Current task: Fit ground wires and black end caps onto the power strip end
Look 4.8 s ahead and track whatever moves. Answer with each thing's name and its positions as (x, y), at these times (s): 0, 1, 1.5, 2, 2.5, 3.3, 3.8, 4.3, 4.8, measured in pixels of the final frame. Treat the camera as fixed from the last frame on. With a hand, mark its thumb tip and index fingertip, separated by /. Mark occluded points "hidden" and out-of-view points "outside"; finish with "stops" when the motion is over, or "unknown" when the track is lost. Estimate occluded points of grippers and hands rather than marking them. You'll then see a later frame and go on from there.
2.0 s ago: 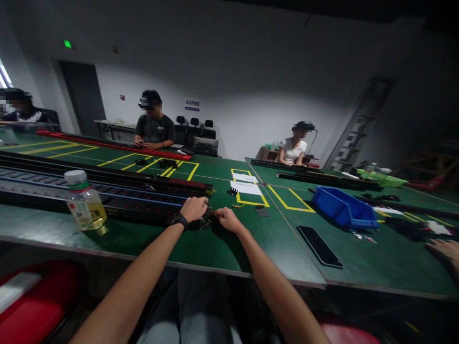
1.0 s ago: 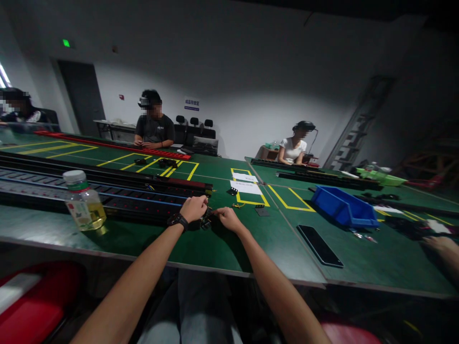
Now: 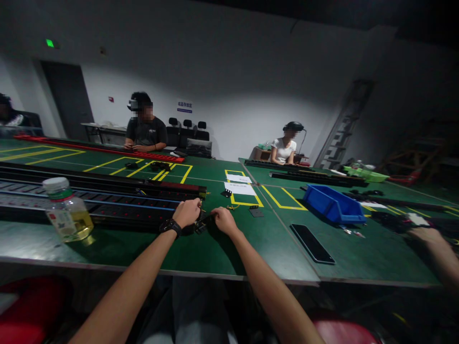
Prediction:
right hand: (219, 216)/(209, 215) (230, 213)/(228, 212) (232, 212)/(229, 213) (229, 213)/(225, 213) (234, 213)/(231, 213) (230, 202)/(231, 200) stops

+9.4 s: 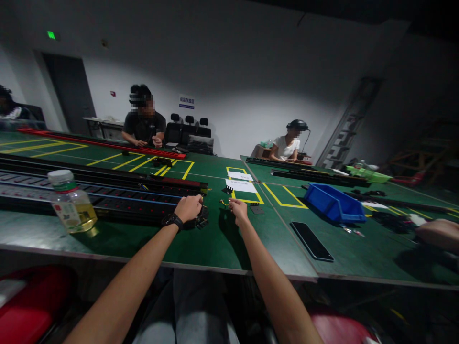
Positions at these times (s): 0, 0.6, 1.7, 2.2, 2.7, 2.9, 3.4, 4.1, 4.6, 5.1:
yellow-green ground wire: (225, 204) (225, 204) (211, 200) (202, 196) (203, 200) (204, 200) (201, 196) stops
left hand: (198, 203)/(202, 204) (199, 203)/(202, 204) (212, 199)/(210, 200) (202, 192)/(200, 193) (200, 195)/(199, 196) (201, 197)/(201, 197) (198, 192)/(198, 193) stops
right hand: (227, 202)/(227, 200) (228, 200)/(231, 197) (213, 201)/(214, 197) (214, 197)/(212, 201) (211, 198)/(205, 199) (211, 196)/(203, 199) (210, 197)/(202, 200) (208, 200)/(203, 196) stops

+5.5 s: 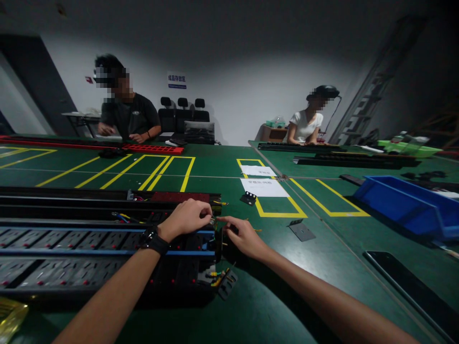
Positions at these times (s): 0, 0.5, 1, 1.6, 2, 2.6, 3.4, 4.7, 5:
left hand: (209, 217)/(209, 219) (211, 218)/(212, 218) (209, 219)/(216, 217) (210, 218)/(216, 216) (210, 218)/(217, 221) (211, 218)/(215, 220) (219, 220)/(211, 218) (215, 222)/(210, 225) (215, 221)/(211, 226)
right hand: (226, 228)/(215, 221) (226, 231)/(214, 222) (230, 232)/(216, 222) (232, 230)/(219, 217) (233, 230)/(221, 222) (225, 226)/(219, 217) (222, 221)/(220, 226) (258, 209)/(266, 216) (287, 210)/(290, 212)

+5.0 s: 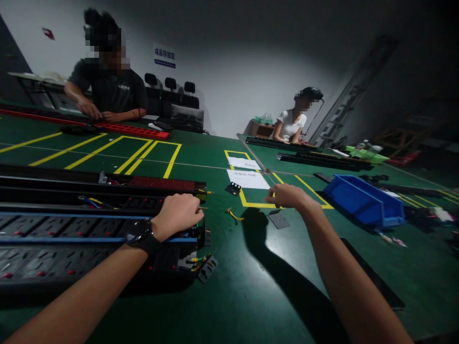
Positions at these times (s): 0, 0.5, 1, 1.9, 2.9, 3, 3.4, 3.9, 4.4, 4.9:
flat black end cap: (278, 220) (267, 210) (212, 212) (207, 224) (206, 227) (206, 229) (205, 228) (205, 227) (206, 226) (203, 230)
right hand: (268, 201)/(270, 203) (269, 199)/(266, 201) (216, 207)/(217, 208) (216, 220)/(208, 226) (214, 224)/(200, 224) (214, 224)/(199, 223) (213, 225)/(198, 219) (213, 225)/(197, 217) (215, 224)/(198, 217) (220, 214)/(208, 210)

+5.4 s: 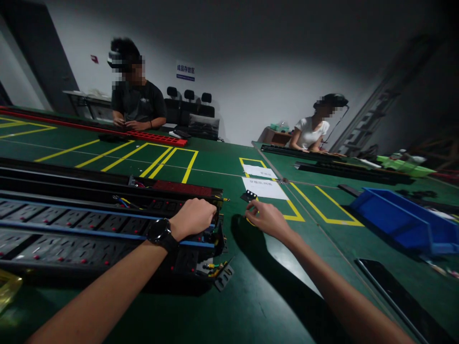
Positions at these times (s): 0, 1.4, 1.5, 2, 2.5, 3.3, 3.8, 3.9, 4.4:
yellow-green ground wire: (250, 221) (216, 201) (217, 200) (217, 200) (225, 207) stops
black terminal block with three holes: (249, 196) (249, 196) (249, 196) (249, 196) (249, 197) (232, 197) (231, 201) stops
right hand: (248, 212)/(247, 210) (229, 204)/(227, 202) (229, 204)/(228, 200) (232, 199)/(229, 200) (249, 201)/(247, 194) (236, 201)/(230, 195) (229, 203)/(227, 200) (229, 203)/(227, 201) (240, 224)/(235, 222)

